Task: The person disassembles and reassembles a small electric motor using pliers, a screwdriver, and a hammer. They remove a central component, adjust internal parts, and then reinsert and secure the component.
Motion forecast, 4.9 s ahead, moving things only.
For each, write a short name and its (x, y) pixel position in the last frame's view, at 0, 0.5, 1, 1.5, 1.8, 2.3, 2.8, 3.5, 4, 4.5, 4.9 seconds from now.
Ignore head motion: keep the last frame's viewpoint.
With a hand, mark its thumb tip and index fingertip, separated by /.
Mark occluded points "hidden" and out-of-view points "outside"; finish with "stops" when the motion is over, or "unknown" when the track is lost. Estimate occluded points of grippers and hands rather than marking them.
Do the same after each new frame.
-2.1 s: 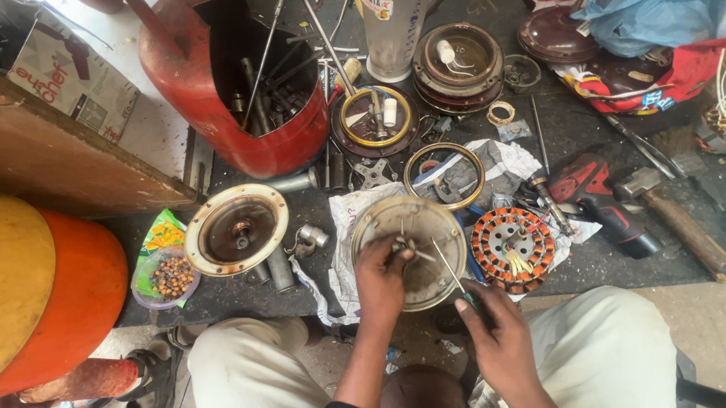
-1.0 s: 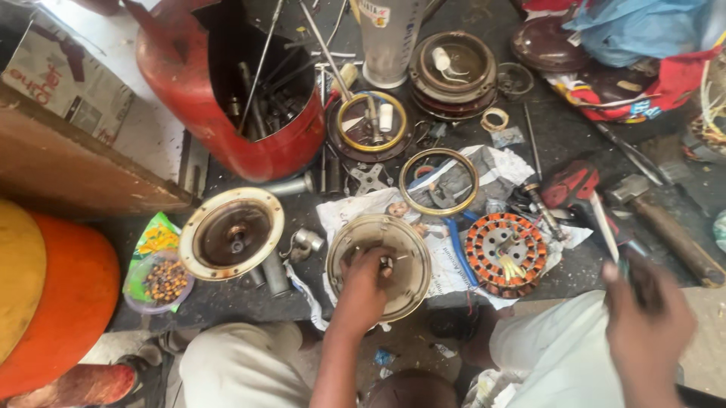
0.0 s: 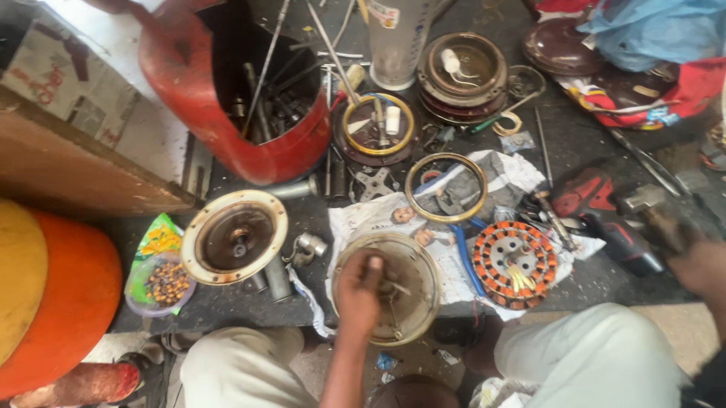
wooden-handled hammer: (672, 230) (642, 367) (448, 359) (458, 350) (578, 333) (495, 372) (502, 373) (473, 381) (450, 391) (449, 388) (594, 306)
round ribbed motor cover: (386, 288) (383, 286) (349, 278) (355, 275) (372, 275) (373, 292) (362, 296) (356, 275) (346, 261) (354, 276) (361, 279)
left hand: (378, 263)/(386, 263) (394, 245)/(405, 256) (365, 235)/(374, 238) (382, 234)/(387, 235) (401, 242)/(409, 248) (395, 228)/(412, 255) (392, 261)/(396, 266) (376, 229)/(383, 241) (391, 230)/(388, 219) (375, 228)/(387, 246) (379, 233)/(393, 256)
right hand: (629, 225)/(678, 202) (614, 299)/(663, 273) (451, 383)/(468, 334) (460, 354)/(467, 304) (502, 371)/(526, 324) (501, 397)/(505, 348) (507, 394)/(522, 347) outside/(490, 359) (454, 380)/(457, 365) (460, 405)/(446, 362) (534, 385)/(551, 361)

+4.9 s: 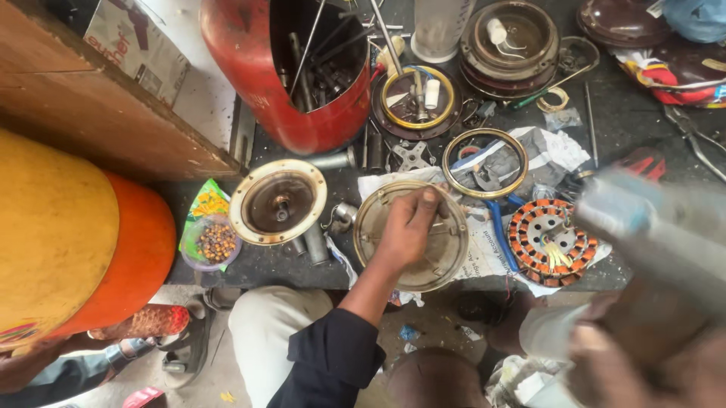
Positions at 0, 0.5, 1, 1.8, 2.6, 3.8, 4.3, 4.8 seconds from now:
wooden-handled hammer: (649, 266) (490, 351) (498, 352) (646, 338) (503, 305) outside outside outside
left hand: (432, 193)/(442, 217) (441, 192)/(450, 224) (418, 247)/(415, 220) (411, 218)/(404, 211) (410, 225)/(405, 212) (412, 233)/(419, 215) (414, 240)/(416, 218) (414, 229)/(414, 212)
right hand: (575, 343)/(594, 324) (496, 390)/(494, 347) (501, 384)/(502, 341) (630, 368)/(682, 337) (490, 335)/(508, 283) (690, 320)/(703, 296) (475, 279)/(483, 268) (599, 246)/(608, 237)

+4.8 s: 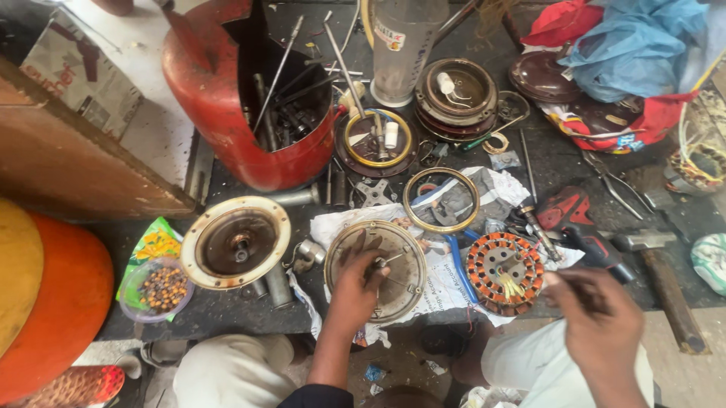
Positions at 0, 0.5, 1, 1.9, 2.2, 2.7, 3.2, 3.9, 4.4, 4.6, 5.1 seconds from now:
orange wound stator with shaft: (504, 269) (504, 269) (503, 270) (635, 317) (601, 328) (513, 278) (505, 262) stops
blue-handled pliers: (456, 252) (456, 252) (456, 252) (475, 246) (498, 240) (416, 287) (477, 368) (458, 337) (450, 297) (444, 292) (441, 286)
brass ring: (441, 199) (441, 199) (441, 199) (441, 199) (451, 185) stops
left hand: (385, 270)/(385, 253) (391, 275)/(386, 258) (374, 274)/(371, 261) (486, 277)/(467, 273) (510, 237)/(515, 247) (416, 363)/(439, 339) outside (371, 297)/(356, 271) (357, 290)/(343, 268) (358, 289)/(346, 266) (360, 287)/(348, 264)
right hand: (554, 282)/(560, 274) (535, 320)/(535, 316) (468, 298)/(490, 286) (699, 331)/(701, 331) (669, 342)/(669, 340) (544, 287)/(552, 279) (534, 372)/(509, 369) outside/(444, 371) (442, 347)/(427, 323) (425, 338)/(413, 318) (417, 330)/(413, 318)

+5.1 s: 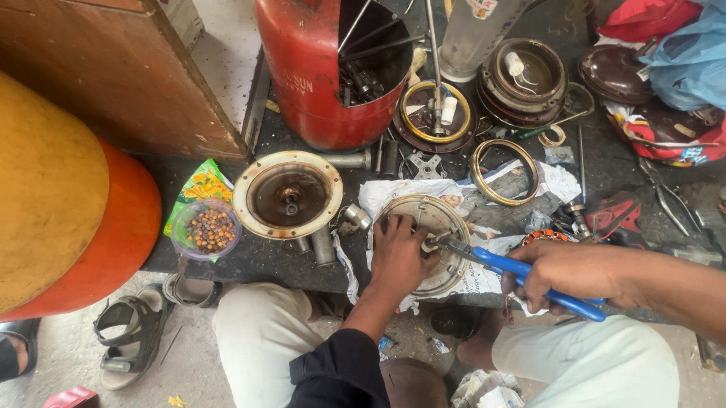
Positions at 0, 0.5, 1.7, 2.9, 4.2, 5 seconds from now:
round ribbed motor cover: (420, 245) (428, 248) (419, 262) (413, 247) (420, 243) (420, 243)
blue-handled pliers: (513, 269) (493, 284) (488, 323) (516, 315) (545, 352) (566, 344)
small metal hub piece: (430, 243) (437, 259) hidden (386, 236) (411, 250) (411, 250)
thin flat metal strip: hidden hidden hidden hidden (521, 230) (535, 283)
left hand: (438, 256)/(426, 232) (442, 266)/(436, 237) (430, 276)/(433, 255) (387, 214)/(394, 225) (514, 271)/(514, 249) (529, 302)/(533, 303)
right hand: (524, 305)/(511, 293) (536, 313)/(508, 292) (523, 368)/(475, 341) (518, 362)/(516, 324) (538, 377)/(532, 359) (551, 367)/(555, 357)

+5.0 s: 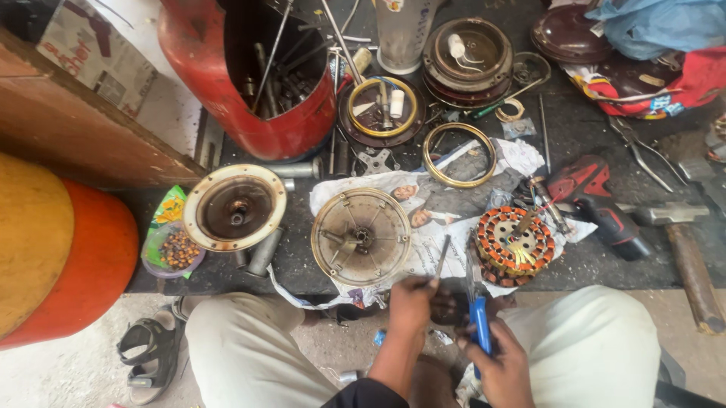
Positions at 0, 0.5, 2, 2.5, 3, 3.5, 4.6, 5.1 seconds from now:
blue-handled pliers: (480, 317) (456, 304) (456, 295) (450, 290) (461, 289) (464, 283) (459, 280) (454, 293)
thin flat metal strip: (441, 261) (434, 255) (431, 247) (430, 248) (430, 249) (431, 250) (427, 259) (429, 264)
left hand: (435, 280)/(442, 280) (419, 279)/(421, 286) (420, 277)/(420, 270) (415, 280)/(418, 273) (418, 277)/(419, 272) (416, 282)/(417, 272) (414, 283)/(414, 279) (414, 288)/(409, 285)
right hand: (466, 341)/(470, 331) (455, 325)/(461, 311) (467, 320)/(468, 299) (464, 312)/(465, 300) (479, 315)/(474, 292) (486, 311)/(476, 291) (461, 303)/(470, 295) (465, 316)/(469, 302)

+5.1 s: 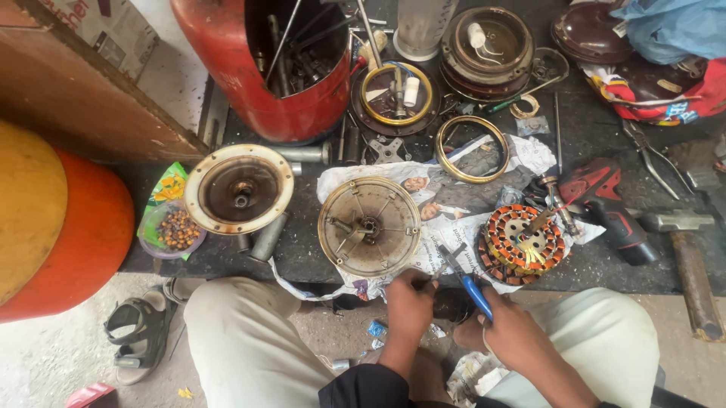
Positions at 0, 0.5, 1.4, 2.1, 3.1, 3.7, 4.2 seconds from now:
blue-handled pliers: (472, 290) (476, 298) (485, 304) (473, 289) (465, 300) stops
left hand: (434, 284)/(427, 280) (431, 287)/(432, 287) (432, 297)/(435, 284) (432, 301)/(436, 282) (428, 282)/(419, 258) (432, 286)/(416, 255) (435, 284)/(421, 264)
right hand: (484, 315)/(487, 301) (483, 329)/(486, 311) (487, 330)/(492, 312) (480, 317)/(486, 301) (469, 332)/(477, 315) (481, 335)/(481, 321) (483, 336)/(478, 317)

